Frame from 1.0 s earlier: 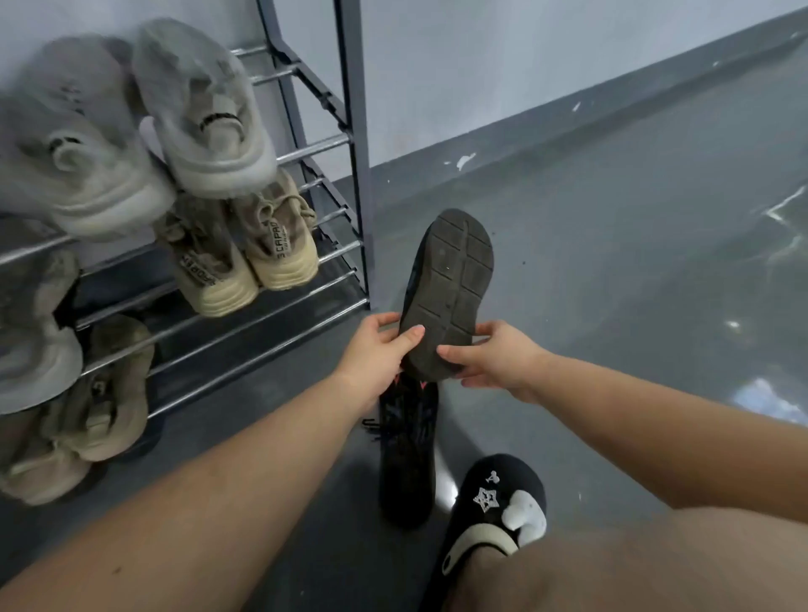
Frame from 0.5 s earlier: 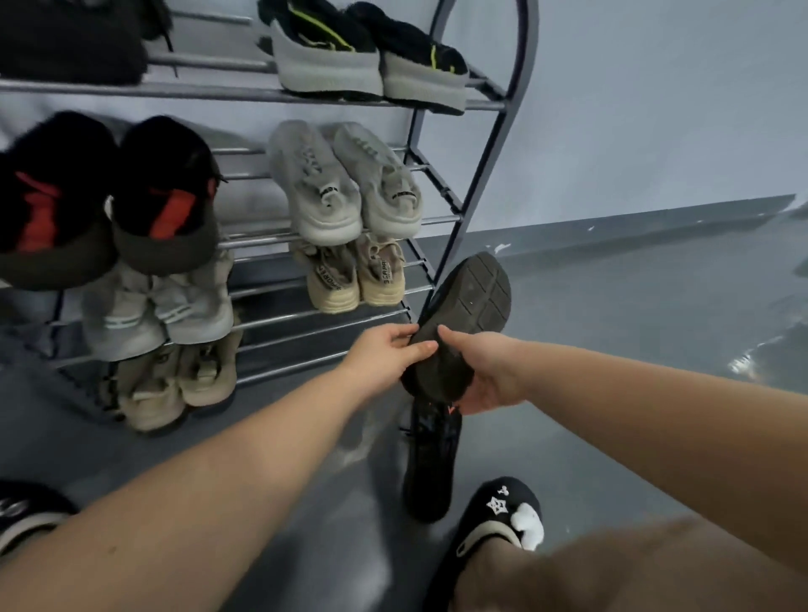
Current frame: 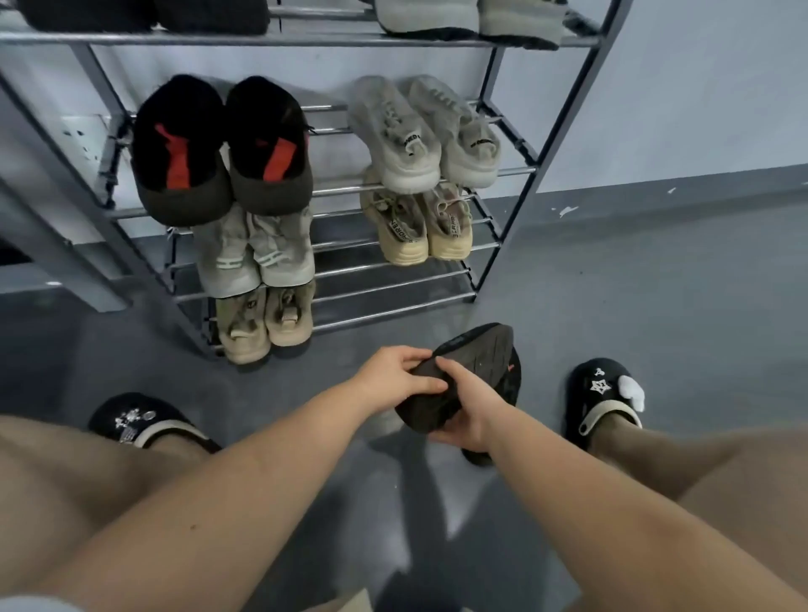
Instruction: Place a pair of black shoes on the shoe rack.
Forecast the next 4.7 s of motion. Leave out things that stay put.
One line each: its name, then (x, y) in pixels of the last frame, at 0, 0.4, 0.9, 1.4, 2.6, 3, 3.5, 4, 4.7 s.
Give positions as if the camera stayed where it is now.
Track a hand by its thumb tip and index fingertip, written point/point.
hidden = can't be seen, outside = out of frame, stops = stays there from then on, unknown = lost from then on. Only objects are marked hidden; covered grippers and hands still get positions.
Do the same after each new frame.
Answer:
black sneaker with orange marks: (462, 370) (421, 374) (410, 380) (387, 377) (392, 379) (392, 379) (381, 385) (380, 391) (394, 384)
black sneaker with orange marks: (502, 394) (502, 394) (502, 394) (502, 394) (497, 389) (492, 381) (429, 385) (429, 400) (448, 392)
left hand: (447, 390)/(434, 356) (409, 362)/(414, 398) (416, 383)/(390, 379) (383, 395)/(361, 380) (477, 415)/(453, 410) (464, 408)/(456, 401) (391, 420)/(381, 410) (379, 432)/(358, 428) (412, 424)/(405, 417)
right hand: (431, 361)/(418, 381) (420, 375)/(403, 390) (413, 396)/(404, 399) (400, 404)/(395, 392) (499, 421)/(507, 432) (475, 406)/(480, 426) (412, 418)/(420, 419) (421, 444)/(434, 440) (454, 426)/(457, 436)

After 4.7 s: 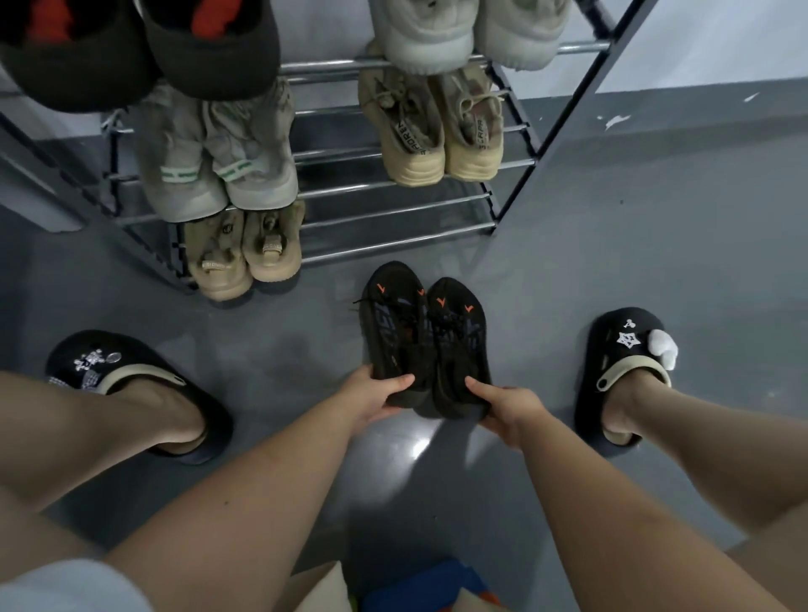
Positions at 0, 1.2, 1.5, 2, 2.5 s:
black sneaker with orange marks: (395, 333) (405, 222) (405, 229) (410, 223) (411, 222)
black sneaker with orange marks: (457, 346) (457, 223) (454, 226) (457, 220) (456, 217)
left hand: (413, 380)/(406, 369) (413, 241)/(405, 237) (424, 254)/(385, 237) (418, 242)/(381, 221) (412, 260)/(381, 221)
right hand: (462, 383)/(464, 393) (459, 224)/(468, 232) (459, 232)/(470, 247) (447, 243)/(469, 228) (436, 265)/(473, 227)

